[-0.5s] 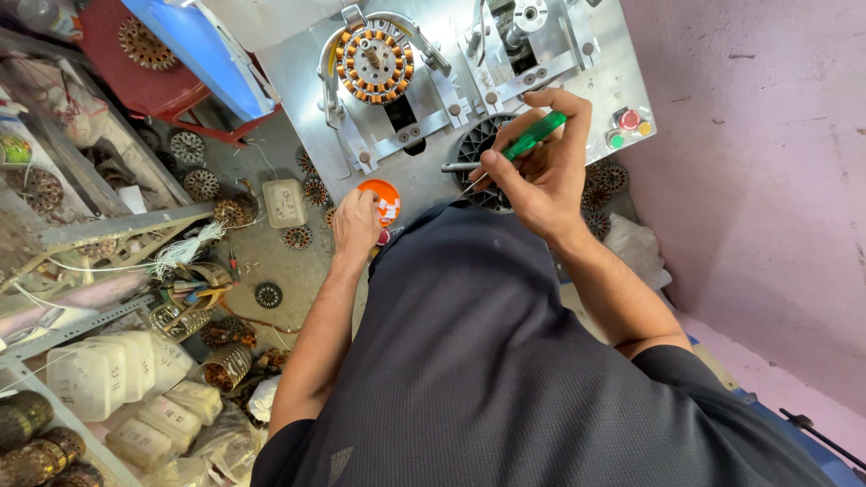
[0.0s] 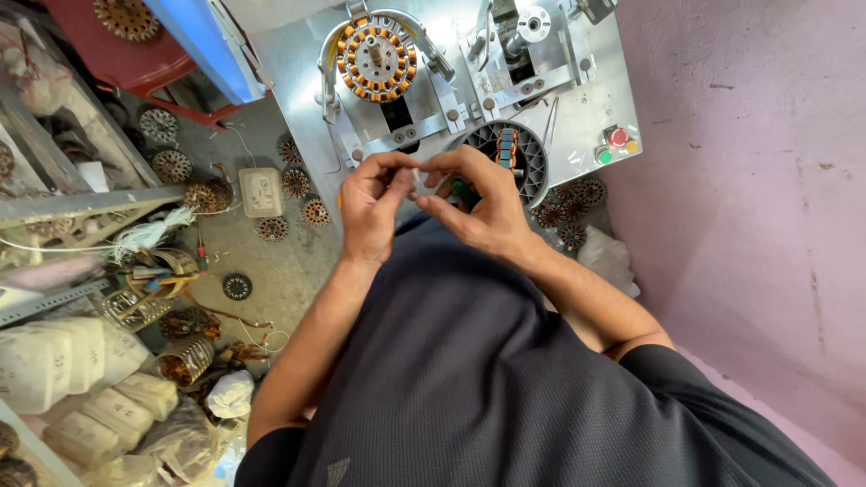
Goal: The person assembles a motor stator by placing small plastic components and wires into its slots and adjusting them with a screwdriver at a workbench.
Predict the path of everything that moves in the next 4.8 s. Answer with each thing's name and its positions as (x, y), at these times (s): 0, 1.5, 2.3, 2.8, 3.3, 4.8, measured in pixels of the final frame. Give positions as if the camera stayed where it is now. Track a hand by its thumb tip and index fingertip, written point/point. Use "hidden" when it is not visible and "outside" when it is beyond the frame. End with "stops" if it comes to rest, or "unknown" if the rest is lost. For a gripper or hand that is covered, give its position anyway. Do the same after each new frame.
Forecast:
green-handled screwdriver: (461, 191) (513, 194) (533, 187) (521, 187) (518, 173) (540, 152)
copper-wound stator with steel shaft: (506, 149) (506, 149) (499, 173) stops
small white plastic insert: (417, 179) (476, 186) (503, 163) (500, 163) (498, 160) hidden
left hand: (408, 173)/(412, 164) (466, 190)/(467, 179) (481, 168)/(507, 130) (486, 171)/(503, 145) (489, 167)/(503, 144) (483, 179)/(501, 141)
right hand: (426, 195)/(429, 169) (482, 193)/(489, 178) (506, 169)/(514, 162) (503, 166)/(509, 163) (502, 164)/(504, 157) (508, 168)/(513, 161)

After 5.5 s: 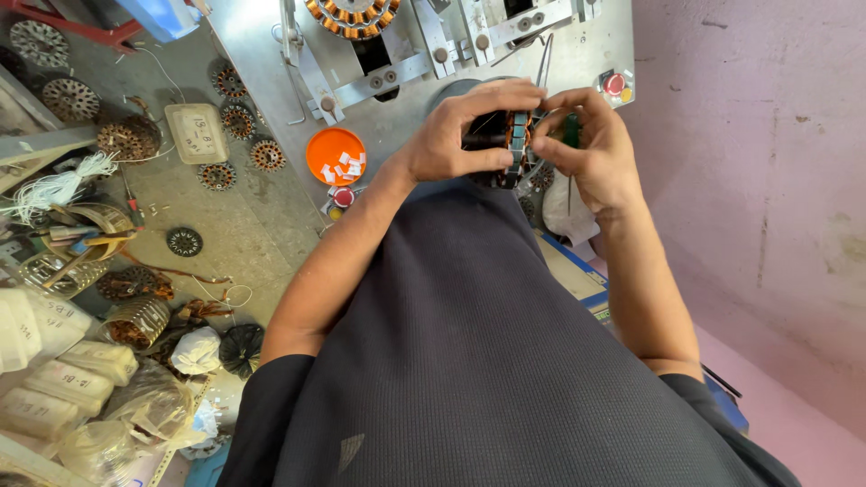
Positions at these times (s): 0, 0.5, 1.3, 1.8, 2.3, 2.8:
green-handled screwdriver: (571, 139) (601, 155) (559, 192) (574, 154) (614, 136) (594, 84)
left hand: (509, 167)/(537, 104) (520, 188)/(529, 83) (508, 140)/(529, 109) (512, 145)/(529, 115) (508, 137)/(528, 119) (516, 134)/(530, 112)
right hand: (539, 140)/(554, 105) (579, 153)/(653, 129) (541, 172)/(581, 207) (552, 143)/(597, 160) (579, 132)/(642, 131) (567, 97)/(622, 67)

